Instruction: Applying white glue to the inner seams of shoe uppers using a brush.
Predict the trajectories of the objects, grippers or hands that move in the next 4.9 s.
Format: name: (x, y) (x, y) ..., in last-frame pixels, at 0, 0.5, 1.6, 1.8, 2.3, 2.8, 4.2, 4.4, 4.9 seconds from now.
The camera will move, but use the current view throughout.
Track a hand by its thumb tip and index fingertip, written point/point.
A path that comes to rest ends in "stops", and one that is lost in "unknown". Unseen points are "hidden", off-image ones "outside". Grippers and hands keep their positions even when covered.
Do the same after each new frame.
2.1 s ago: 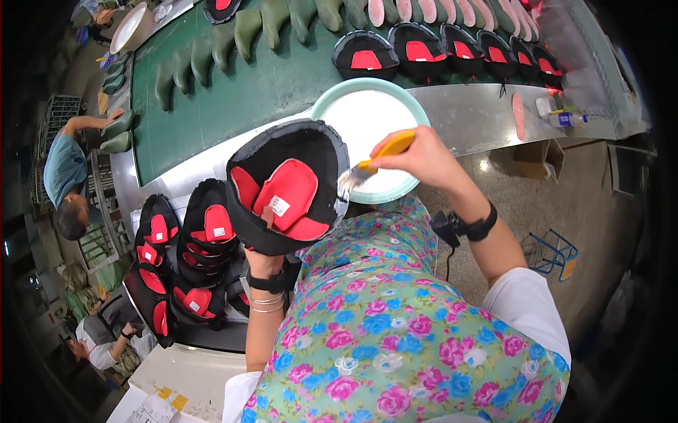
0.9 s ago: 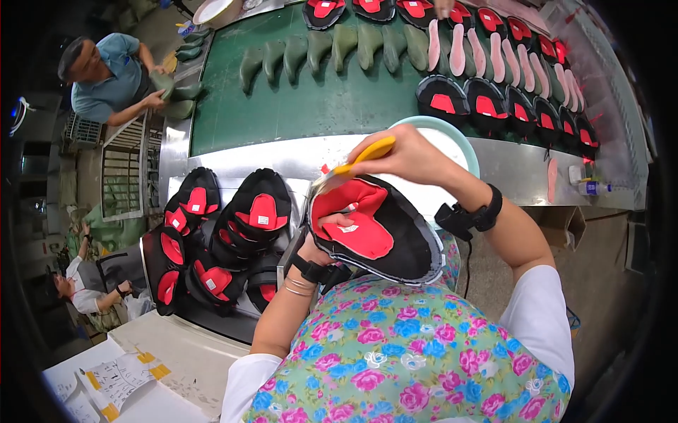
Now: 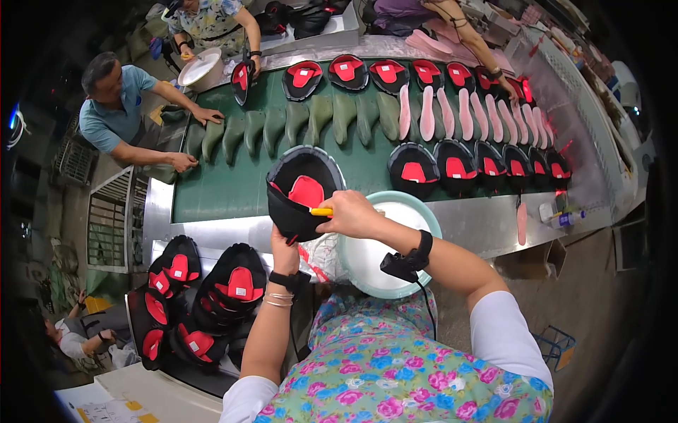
yellow-handled glue brush: (321, 211) (367, 174) (245, 298) (256, 293) (381, 249) (426, 254) (403, 244) (410, 254) (386, 262)
black shoe upper with red lining: (304, 192) (362, 169) (394, 165) stops
black shoe upper with red lining: (237, 277) (237, 277) (216, 293) (216, 296) (303, 340) (317, 333) hidden (344, 272) (317, 258)
left hand: (299, 230)/(289, 209) (234, 312)/(221, 296) (236, 315)/(203, 282) (235, 316)/(195, 291) (296, 355)/(293, 332) (308, 346)/(302, 324) unknown
right hand: (322, 230)/(322, 212) (373, 184)/(374, 174) (241, 314)/(248, 306) (249, 305)/(251, 301) (375, 235)/(380, 244) (423, 255)/(426, 249) (408, 250)/(408, 242) (406, 254)/(411, 255) (387, 262)/(388, 260)

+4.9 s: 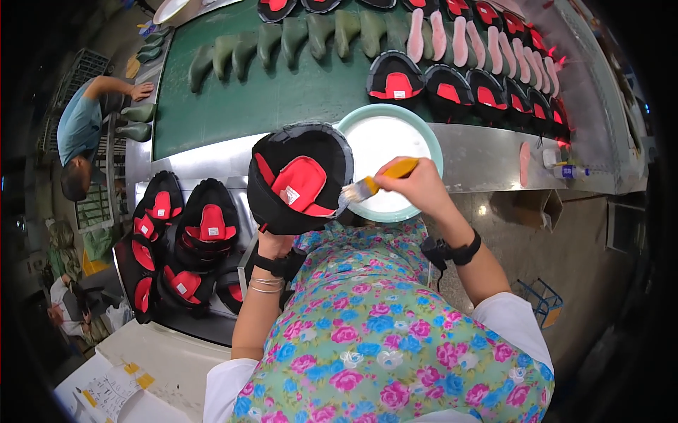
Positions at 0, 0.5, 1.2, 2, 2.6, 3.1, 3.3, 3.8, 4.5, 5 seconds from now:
yellow-handled glue brush: (379, 180) (262, 211) (308, 131) (323, 101) (229, 237) (248, 214) (379, 160) (417, 172) (399, 167) (360, 195)
black shoe upper with red lining: (301, 179) (310, 241) (271, 154) (353, 74) (388, 81) stops
black shoe upper with red lining: (209, 215) (209, 215) (209, 215) (209, 215) (203, 213) (201, 215) (296, 270) (328, 249) (337, 202) (282, 180)
left hand: (281, 200)/(281, 183) (280, 225)/(289, 208) (261, 195)/(260, 169) (201, 267)/(182, 257) (200, 243)/(186, 233) (222, 254)/(203, 234) (254, 268)/(243, 243) (304, 271)/(301, 255) (314, 221)/(304, 199) (275, 217)/(270, 202)
right hand: (380, 180)/(381, 178) (273, 220)/(260, 209) (298, 147)/(305, 138) (324, 113)/(325, 104) (234, 233)/(223, 228) (237, 220)/(234, 211) (373, 149)/(379, 152) (414, 174)/(416, 168) (395, 166)/(399, 167) (359, 192)/(364, 189)

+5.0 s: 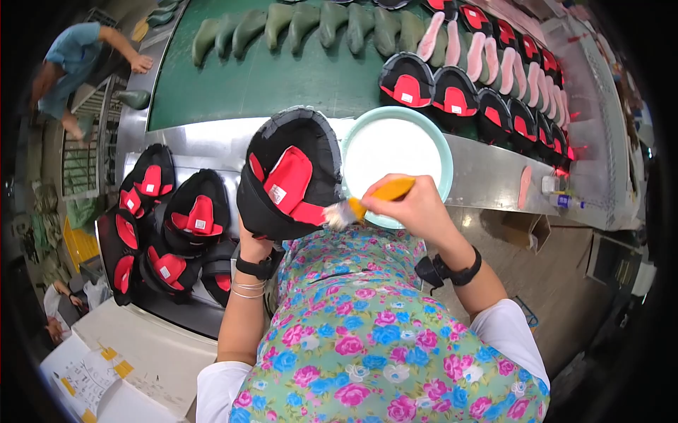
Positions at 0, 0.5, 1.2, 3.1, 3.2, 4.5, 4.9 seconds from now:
yellow-handled glue brush: (369, 201) (265, 194) (346, 115) (262, 175) (293, 158) (404, 173) (387, 216)
black shoe upper with red lining: (289, 174) (283, 222) (262, 157) (388, 76) stops
black shoe upper with red lining: (197, 208) (197, 208) (197, 208) (216, 206) (228, 213) (323, 203) (306, 181)
left hand: (273, 210)/(270, 194) (255, 226)/(260, 210) (245, 187)/(246, 169) (205, 232)/(200, 217) (211, 232)/(208, 217) (304, 212)/(302, 195) (295, 209)/(289, 188)
right hand: (370, 199)/(373, 195) (275, 201)/(266, 188) (318, 124)/(324, 123) (239, 183)/(241, 181) (269, 167)/(269, 167) (404, 170)/(406, 172) (382, 213)/(388, 215)

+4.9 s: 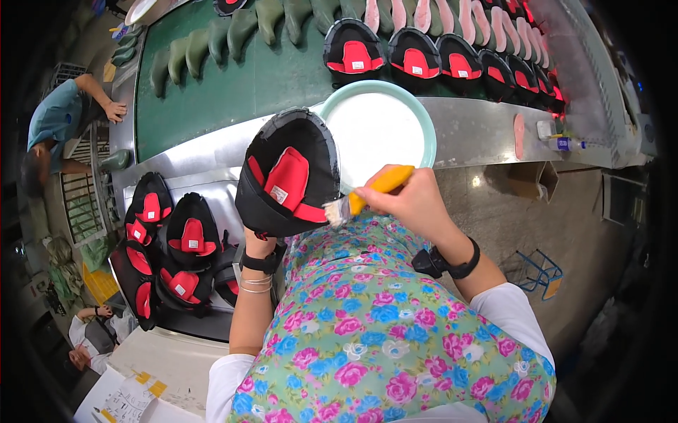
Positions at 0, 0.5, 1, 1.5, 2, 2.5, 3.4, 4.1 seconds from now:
yellow-handled glue brush: (369, 194) (344, 130) (285, 146) (274, 134) (307, 83) (211, 248) (313, 138) (400, 145)
black shoe upper with red lining: (289, 174) (265, 196) (301, 217) (244, 131) (300, 69) (329, 64) stops
black shoe upper with red lining: (192, 227) (192, 227) (192, 227) (192, 227) (192, 227) (199, 223) (245, 239) (304, 216)
left hand: (283, 204)/(273, 184) (244, 212)/(250, 196) (280, 218)/(291, 199) (253, 172)/(243, 151) (189, 234)/(173, 229) (192, 251)/(180, 255) (231, 253)/(228, 238) (278, 233)/(274, 218)
right hand: (361, 191)/(371, 192) (337, 135)/(343, 130) (289, 150)/(290, 145) (270, 157)/(274, 138) (317, 91)/(317, 79) (215, 252)/(216, 239) (293, 131)/(302, 133) (396, 151)/(397, 143)

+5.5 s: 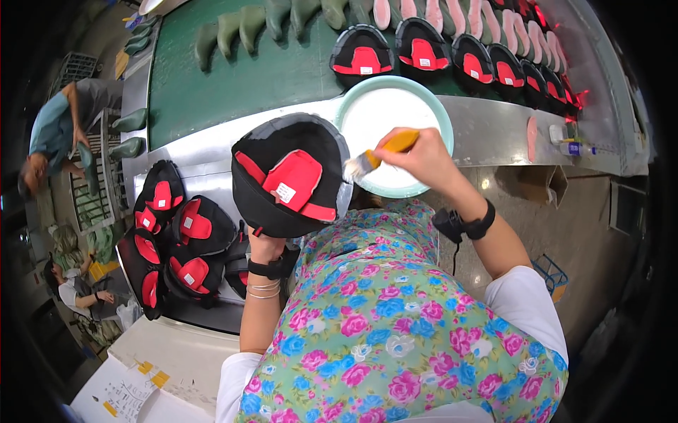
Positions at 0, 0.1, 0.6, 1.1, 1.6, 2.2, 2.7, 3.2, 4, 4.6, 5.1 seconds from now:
yellow-handled glue brush: (381, 153) (381, 134) (255, 196) (357, 123) (276, 104) (234, 172) (203, 185) (217, 210) (411, 146) (412, 138) (394, 146)
black shoe upper with red lining: (291, 176) (291, 181) (325, 223) (303, 190) (268, 102) (333, 63) stops
black shoe upper with red lining: (203, 224) (203, 224) (203, 224) (203, 224) (203, 224) (222, 222) (199, 184) (219, 196) (314, 261) (320, 194) (319, 177)
left hand: (270, 207)/(269, 188) (269, 202)/(269, 187) (274, 212)/(294, 192) (273, 199)/(273, 179) (251, 133)/(230, 118) (202, 246)/(203, 254) (213, 231)/(187, 221) (218, 227)/(173, 201) (306, 291)/(306, 274) (308, 200)/(296, 175) (304, 181)/(290, 156)
right hand: (379, 153)/(384, 149) (379, 135)/(385, 132) (266, 205)/(252, 197) (345, 107)/(357, 117) (283, 121)/(280, 112) (239, 177)/(236, 170) (180, 189)/(190, 187) (212, 231)/(218, 217) (408, 149)/(411, 144) (410, 143)/(412, 135) (393, 142)/(399, 144)

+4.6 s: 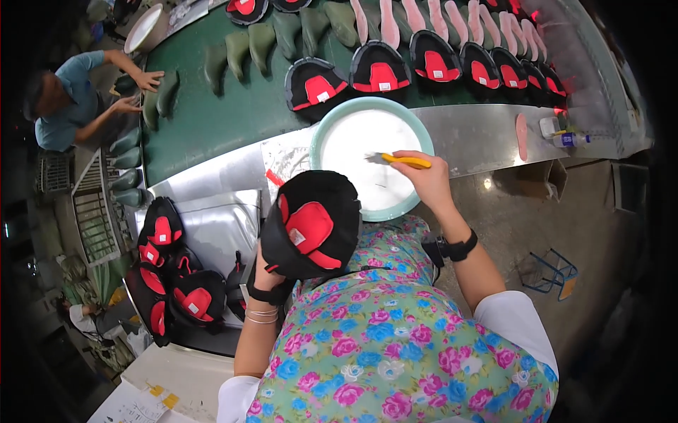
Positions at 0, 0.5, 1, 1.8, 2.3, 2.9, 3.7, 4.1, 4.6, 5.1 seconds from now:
yellow-handled glue brush: (398, 160) (379, 171) (353, 202) (254, 171) (262, 142) (276, 103) (168, 218) (177, 264) (362, 171) (317, 181)
black shoe upper with red lining: (311, 224) (308, 207) (280, 185) (303, 236) (260, 185) (280, 90) (280, 97) stops
black shoe upper with red lining: (183, 263) (183, 263) (183, 263) (183, 263) (183, 263) (183, 263) (169, 189) (177, 237) (259, 281) (287, 233)
left hand: (297, 234)/(284, 209) (291, 216)/(275, 191) (272, 211)/(258, 188) (267, 237)/(274, 222) (236, 214)/(236, 200) (185, 233)/(183, 234) (190, 229)/(177, 225) (173, 259)/(145, 239) (235, 258)/(226, 238) (259, 244)/(259, 224)
right hand: (397, 165)/(398, 156) (377, 168)/(384, 169) (351, 203)/(355, 201) (258, 174)/(257, 168) (250, 163)/(258, 155) (286, 109)/(282, 102) (166, 232)/(167, 213) (173, 283)/(184, 267) (355, 173)/(361, 170) (320, 186)/(319, 173)

